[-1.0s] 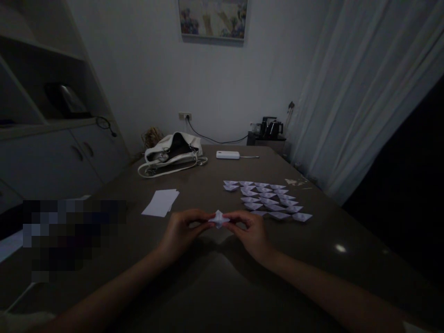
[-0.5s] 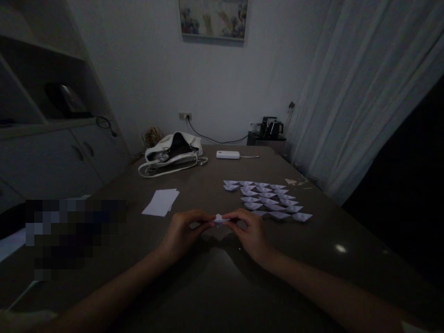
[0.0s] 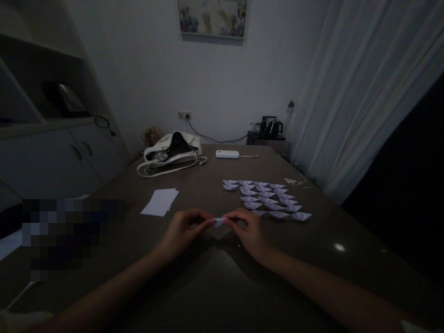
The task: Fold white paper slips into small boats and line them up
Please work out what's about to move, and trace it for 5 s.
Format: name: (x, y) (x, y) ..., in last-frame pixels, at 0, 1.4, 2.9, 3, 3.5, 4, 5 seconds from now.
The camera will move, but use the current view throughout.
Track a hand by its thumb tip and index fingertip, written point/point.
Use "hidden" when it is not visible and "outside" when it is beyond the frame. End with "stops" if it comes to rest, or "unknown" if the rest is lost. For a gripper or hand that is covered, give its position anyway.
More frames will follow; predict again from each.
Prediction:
folded white paper: (219, 222) (216, 225) (221, 224) (221, 223) (219, 224) (219, 225) (217, 233)
left hand: (215, 221)/(215, 223) (219, 226)/(217, 231) (216, 222)/(212, 232) (216, 221)/(212, 231) (216, 222)/(215, 228) (214, 222)/(212, 230) (219, 227)/(216, 233)
right hand: (223, 220)/(221, 220) (222, 222)/(219, 224) (217, 230)/(217, 232) (217, 230)/(218, 235) (216, 232)/(221, 238) (217, 231)/(223, 239) (220, 226)/(219, 235)

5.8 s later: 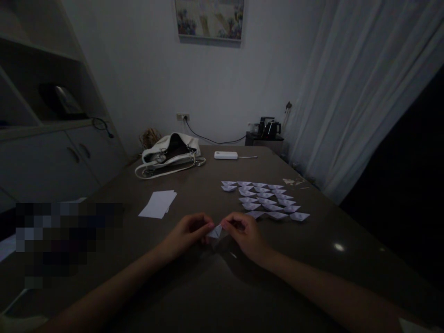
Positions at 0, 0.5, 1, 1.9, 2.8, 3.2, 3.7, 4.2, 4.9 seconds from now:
left hand: (218, 226)/(215, 230) (217, 230)/(218, 228) stops
right hand: (222, 222)/(221, 229) (218, 227)/(222, 224) (212, 240)/(221, 230) (214, 241)/(219, 230) (216, 237)/(220, 228) (216, 235)/(221, 227) (217, 231)/(215, 224) (217, 230)/(216, 226) (219, 228)/(218, 229)

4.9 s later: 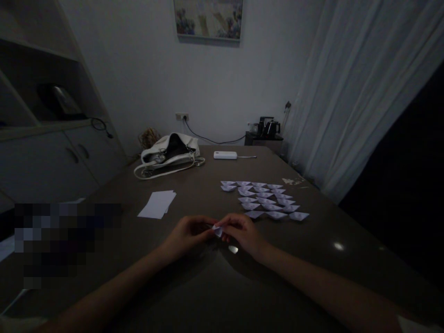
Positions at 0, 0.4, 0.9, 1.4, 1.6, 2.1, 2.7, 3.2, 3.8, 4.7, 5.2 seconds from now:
left hand: (218, 233)/(220, 227) (217, 228)/(216, 231) (215, 225)/(215, 226) (217, 225)/(216, 226) (217, 226)/(215, 230) (216, 229)/(212, 234) (217, 225)/(211, 230) (218, 227)/(213, 233) (215, 229)/(209, 234) (216, 233)/(215, 235) (215, 234)/(215, 236)
right hand: (219, 227)/(217, 229) (220, 232)/(217, 235) (215, 228)/(215, 237) (215, 226)/(217, 237) (215, 227)/(217, 238) (215, 231)/(217, 243) (214, 234)/(217, 246) (214, 239)/(215, 251) (216, 230)/(217, 236) stops

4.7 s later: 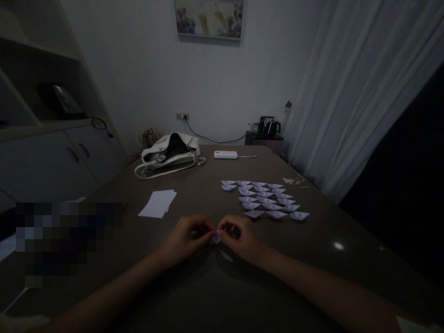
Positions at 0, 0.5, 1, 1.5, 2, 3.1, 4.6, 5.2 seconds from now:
folded white paper: (216, 238) (216, 238) (215, 235) (216, 236) (218, 221) (213, 225) (215, 230) (215, 234)
left hand: (216, 233)/(215, 235) (215, 233)/(215, 235) (215, 229)/(217, 229) (215, 231)/(215, 233) (211, 219)/(208, 221) (215, 234)/(214, 228) (216, 238)/(216, 233) (217, 243)/(213, 241)
right hand: (220, 233)/(218, 234) (218, 232)/(218, 235) (216, 232)/(216, 231) (220, 230)/(219, 234) (226, 216)/(229, 218) (223, 220)/(222, 220) (218, 237)/(221, 235) (218, 242)/(216, 237)

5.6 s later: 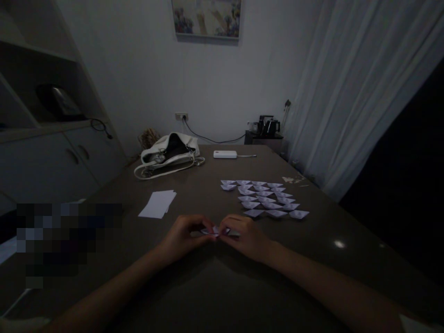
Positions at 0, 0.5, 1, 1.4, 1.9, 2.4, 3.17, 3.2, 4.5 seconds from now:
folded white paper: (216, 232) (216, 227) (216, 224) (216, 223) (216, 223) (215, 219) (214, 228) (214, 228) (218, 226)
left hand: (216, 239)/(213, 236) (215, 232)/(211, 230) (218, 228)/(213, 234) (220, 225)/(212, 233) (218, 226)/(212, 234) (215, 222)/(209, 229) (217, 227)/(214, 233) stops
right hand: (218, 237)/(219, 236) (215, 233)/(221, 235) (218, 227)/(224, 232) (216, 224)/(223, 231) (217, 226)/(222, 231) (222, 218)/(221, 229) (219, 222)/(223, 231) (219, 223)/(223, 232) (217, 231)/(223, 236)

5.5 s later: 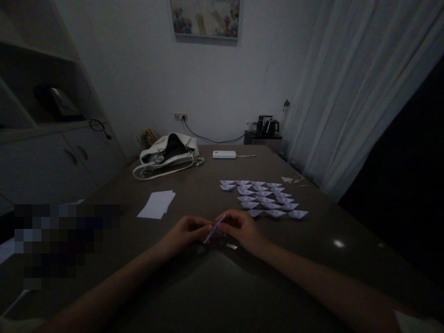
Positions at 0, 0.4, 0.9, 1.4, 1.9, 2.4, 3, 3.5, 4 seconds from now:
left hand: (216, 228)/(217, 234) (216, 237)/(216, 233) (218, 241)/(214, 233) (217, 239)/(214, 234) (218, 242)/(213, 235) (218, 243)/(213, 236) (220, 244)/(212, 236) (216, 238)/(214, 237) (220, 233)/(213, 232)
right hand: (217, 226)/(216, 223) (216, 229)/(215, 221) (215, 232)/(215, 221) (215, 232)/(216, 221) (214, 234)/(216, 222) (213, 235)/(215, 222) (214, 234)/(215, 223) (216, 234)/(216, 221) (219, 229)/(217, 230)

